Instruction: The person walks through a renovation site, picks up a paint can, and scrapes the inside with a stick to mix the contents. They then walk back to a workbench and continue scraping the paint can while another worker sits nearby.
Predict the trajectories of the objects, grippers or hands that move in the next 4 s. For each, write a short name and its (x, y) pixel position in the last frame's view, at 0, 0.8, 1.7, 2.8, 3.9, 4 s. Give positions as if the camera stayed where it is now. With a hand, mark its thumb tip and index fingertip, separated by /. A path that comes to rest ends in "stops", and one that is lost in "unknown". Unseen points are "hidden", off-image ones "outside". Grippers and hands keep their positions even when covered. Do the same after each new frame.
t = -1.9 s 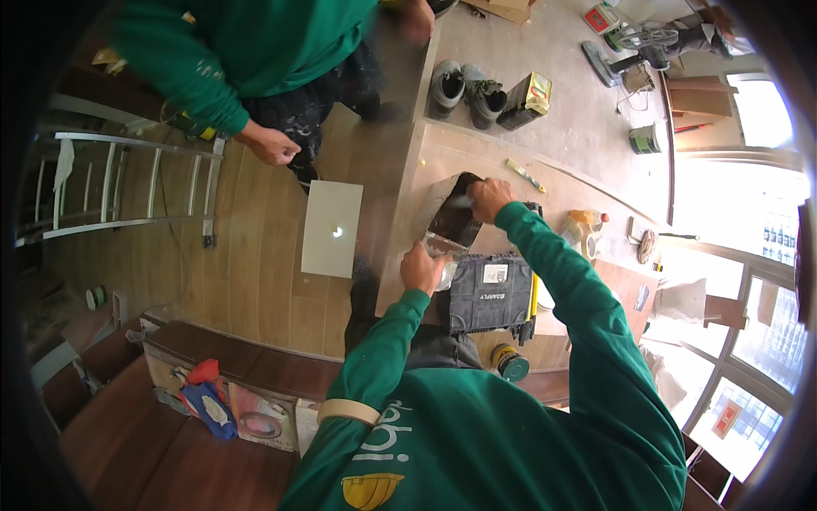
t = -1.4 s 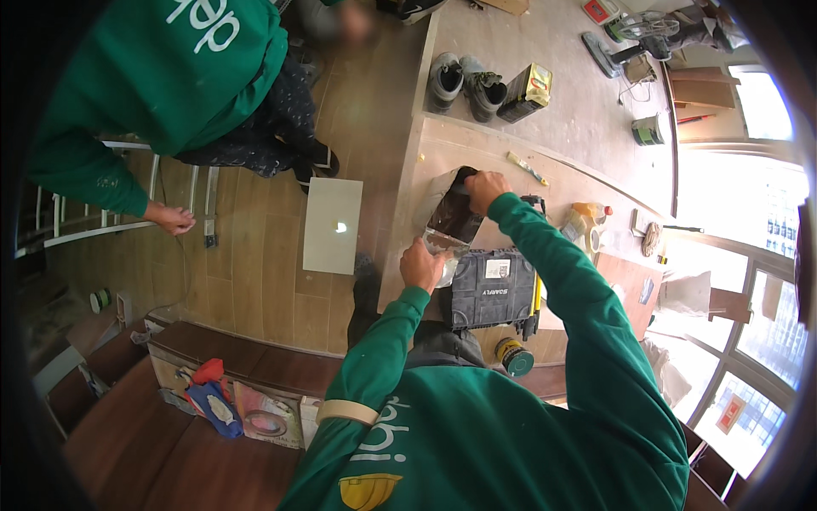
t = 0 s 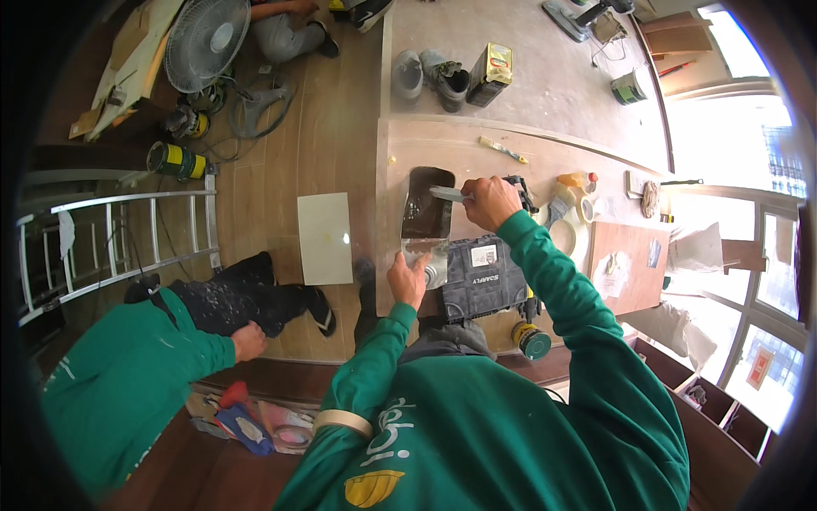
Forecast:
flat mixing stick: (449, 194) hidden hidden (424, 227) hidden hidden
left hand: (432, 255)/(411, 259) (397, 201)/(399, 211) (401, 202)/(402, 211) (401, 204)/(402, 210) (397, 210)/(399, 216) (397, 211)/(400, 217)
right hand: (470, 202)/(468, 197) (429, 213)/(433, 210) (434, 213)/(437, 215) (437, 234)/(441, 235) (424, 215)/(426, 217) (425, 217)/(427, 218)

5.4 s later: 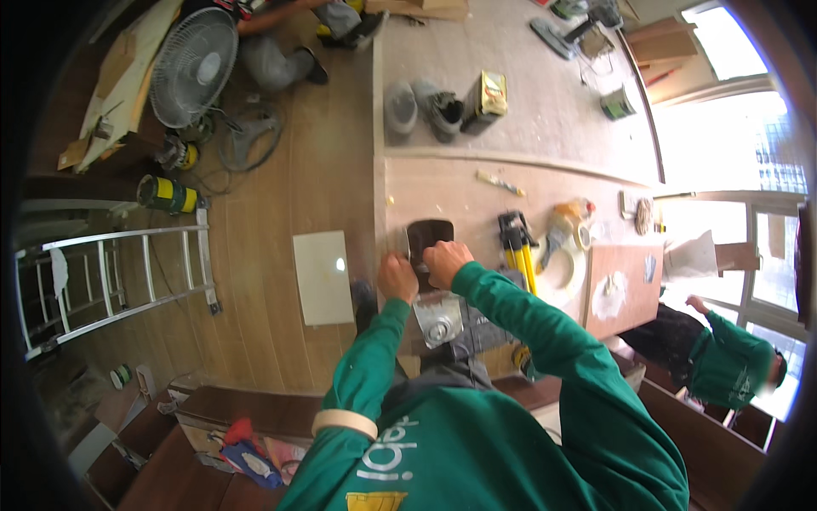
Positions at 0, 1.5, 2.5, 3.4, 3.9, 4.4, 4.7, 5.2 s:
flat mixing stick: hidden (430, 257) (428, 236) (477, 274) (485, 282) (463, 280) (442, 270) (452, 283)
left hand: (399, 251)/(401, 257) (400, 253)/(405, 256) (401, 254)/(404, 256) (420, 292)/(416, 259) (435, 285)/(432, 244) (396, 284)/(415, 264) (378, 324)/(409, 293) (394, 273)/(403, 252)
right hand: (434, 269)/(434, 263) (437, 266)/(441, 268) (440, 255)/(442, 255) (517, 298)/(516, 288) (521, 304)/(520, 292) (494, 293)/(491, 281) (451, 274)/(445, 265) (457, 273)/(451, 265)

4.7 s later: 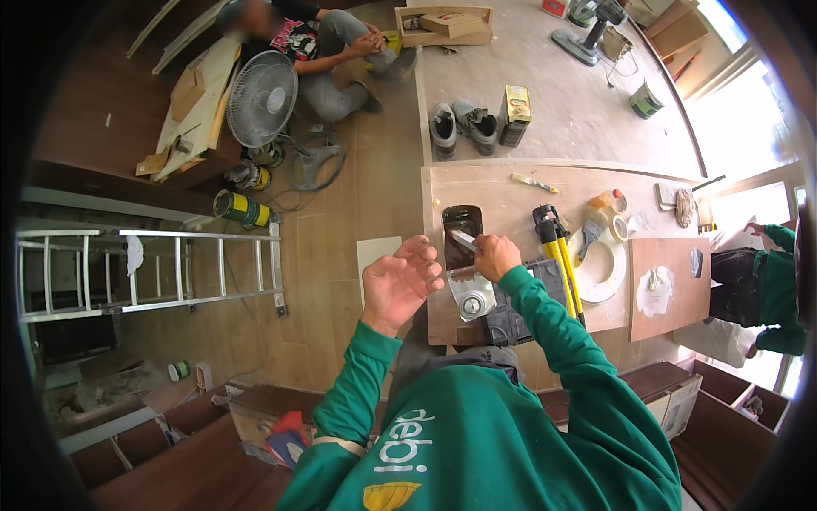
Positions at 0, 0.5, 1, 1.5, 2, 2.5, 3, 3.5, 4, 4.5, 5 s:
flat mixing stick: (466, 240) (475, 249) (471, 249) (468, 263) stops
left hand: (400, 261)/(424, 238) (434, 255)/(441, 238) (438, 256)/(443, 242) (271, 315)/(270, 284) (124, 381)/(111, 335) (117, 342)/(103, 329) (64, 248)/(54, 240) (50, 180)/(42, 176) unknown
right hand: (480, 251)/(477, 246) (487, 251)/(483, 247) (480, 249)/(480, 245) (481, 261)/(486, 247) (313, 325)/(315, 312) (279, 299)/(282, 284) (252, 204)/(258, 195) (248, 166)/(254, 160) (230, 160)/(238, 155) stops

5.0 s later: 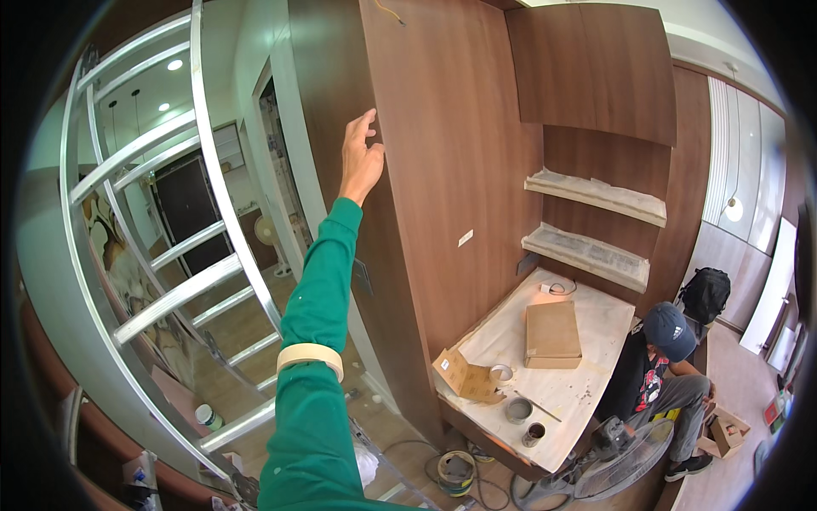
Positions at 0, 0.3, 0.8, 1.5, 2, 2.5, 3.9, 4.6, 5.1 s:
left hand: (376, 147)/(376, 114) (377, 144)/(379, 109) (371, 148)/(362, 110) (367, 150)/(339, 108) (366, 137)/(353, 96) (355, 95)/(319, 103) outside outside unknown

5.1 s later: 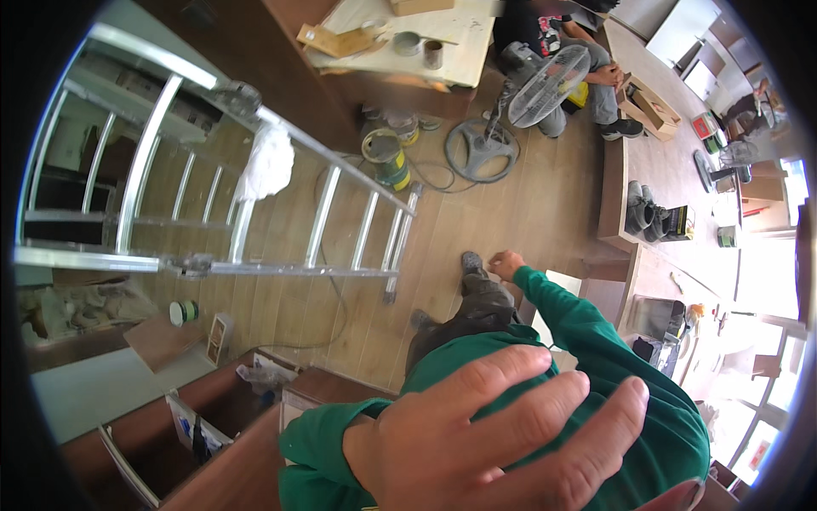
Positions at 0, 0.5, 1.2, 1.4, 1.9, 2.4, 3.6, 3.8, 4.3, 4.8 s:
left hand: (583, 423)/(606, 392) (372, 373)/(363, 367) (405, 359)/(405, 361) (410, 369)/(415, 372) (426, 404)/(431, 396) (419, 392)/(417, 388) (210, 347)/(217, 346) (206, 346)/(213, 346) (172, 315)/(177, 317) (132, 268)/(136, 269)
right hand: (488, 268)/(489, 264) (469, 135)/(488, 125) (387, 222)/(381, 218) (352, 240)/(344, 234) (305, 267)/(301, 239) (311, 259)/(322, 248) (235, 257)/(241, 254) (195, 256)/(201, 253) (192, 208)/(194, 207) (173, 195)/(176, 195)

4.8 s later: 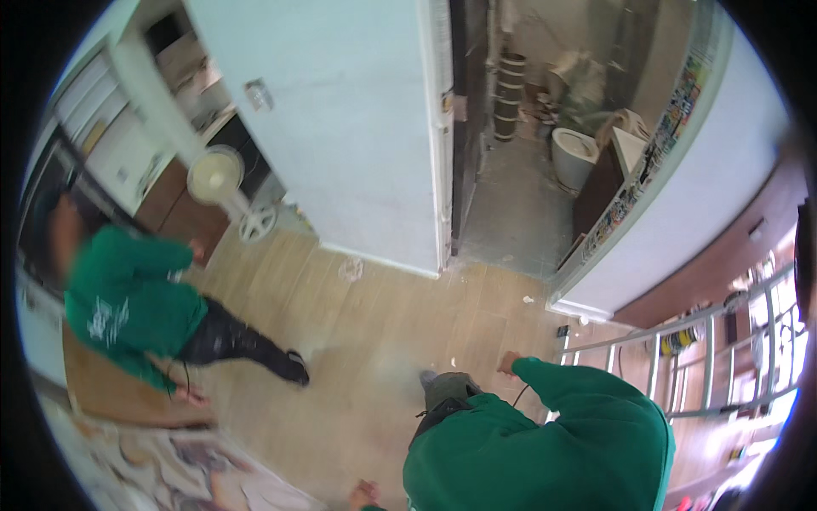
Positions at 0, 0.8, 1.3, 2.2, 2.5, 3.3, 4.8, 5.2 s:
dark brown vanity door: (595, 179) (595, 179) (595, 179) (595, 179) (595, 179) (622, 181) (607, 171) (603, 172)
dark brown vanity door: (595, 208) (595, 208) (595, 208) (595, 208) (595, 208) (625, 218) (609, 198) (607, 208)
left hand: (362, 469)/(368, 470) (270, 294)/(269, 300) (312, 297)/(313, 301) (481, 215)/(475, 223) (512, 197)/(507, 203) (626, 185)/(632, 181) (604, 147)/(600, 141) (604, 146)/(600, 139)
right hand: (508, 370)/(513, 371) (351, 345)/(355, 350) (405, 326)/(404, 331) (601, 219)/(610, 224) (628, 212)/(640, 216) (630, 218)/(637, 219) (625, 197)/(629, 198) (614, 197)/(619, 199)

